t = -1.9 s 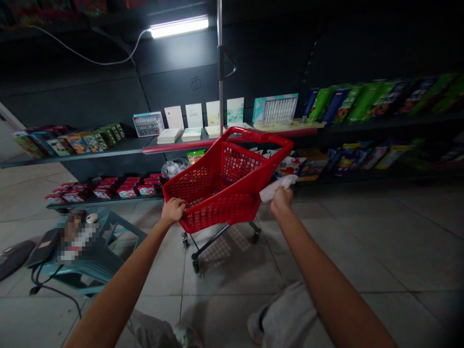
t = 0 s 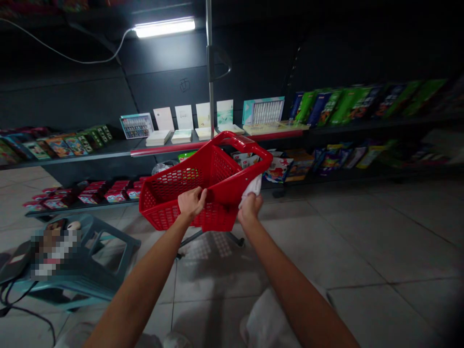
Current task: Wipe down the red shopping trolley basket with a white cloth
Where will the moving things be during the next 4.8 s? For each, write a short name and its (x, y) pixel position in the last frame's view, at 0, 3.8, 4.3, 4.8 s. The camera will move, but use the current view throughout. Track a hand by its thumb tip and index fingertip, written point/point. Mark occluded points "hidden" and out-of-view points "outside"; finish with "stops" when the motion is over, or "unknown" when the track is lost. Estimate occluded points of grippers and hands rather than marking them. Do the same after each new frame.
red shopping trolley: (202, 191) (179, 200) (168, 202) (168, 202)
white cloth: (252, 189) hidden hidden (232, 175)
left hand: (205, 191)/(201, 198) (182, 208)/(177, 207) (177, 208)/(177, 207) (172, 202)/(169, 205)

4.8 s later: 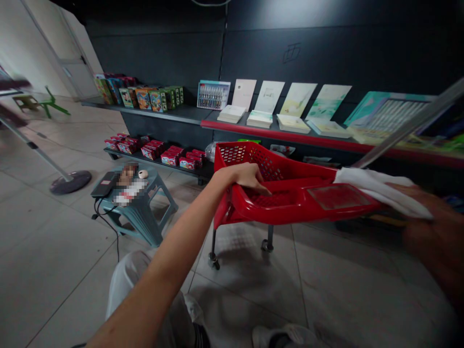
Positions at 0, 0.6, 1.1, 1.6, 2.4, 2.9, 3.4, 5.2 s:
red shopping trolley: (261, 188) (249, 185) (247, 178) (247, 178) (229, 177) (245, 181) (249, 182) (262, 182)
white cloth: (381, 189) (340, 193) (408, 170) (395, 145) (270, 169) (248, 175) (275, 176) (307, 203)
left hand: (270, 190)/(257, 190) (284, 180)/(258, 181) (242, 168)/(234, 168) (233, 165)/(229, 163) (191, 150)/(197, 151) (215, 171)/(223, 163) (215, 177)/(215, 182) (202, 161)/(204, 169)
right hand: (405, 203)/(385, 181) (357, 220)/(336, 190) (447, 146)/(423, 147) (445, 126)/(415, 124) (286, 169)/(269, 166) (256, 192)/(248, 182) (294, 186)/(285, 187) (289, 204)/(277, 207)

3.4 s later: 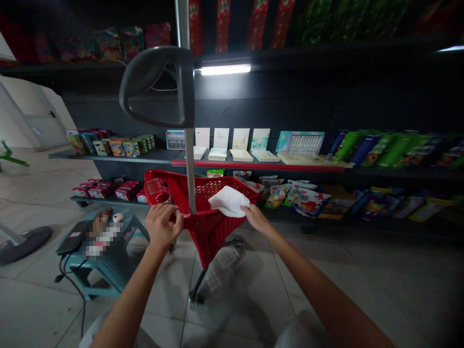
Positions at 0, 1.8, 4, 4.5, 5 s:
red shopping trolley: (203, 211) (215, 208) (227, 210) stops
white cloth: (229, 201) (258, 218) hidden hidden (262, 211)
left hand: (178, 211)/(180, 215) (169, 200)/(172, 206) (177, 199)/(178, 204) (179, 201)/(180, 206) (179, 202)/(180, 206)
right hand: (242, 207)/(238, 209) (246, 221)/(239, 226) unknown

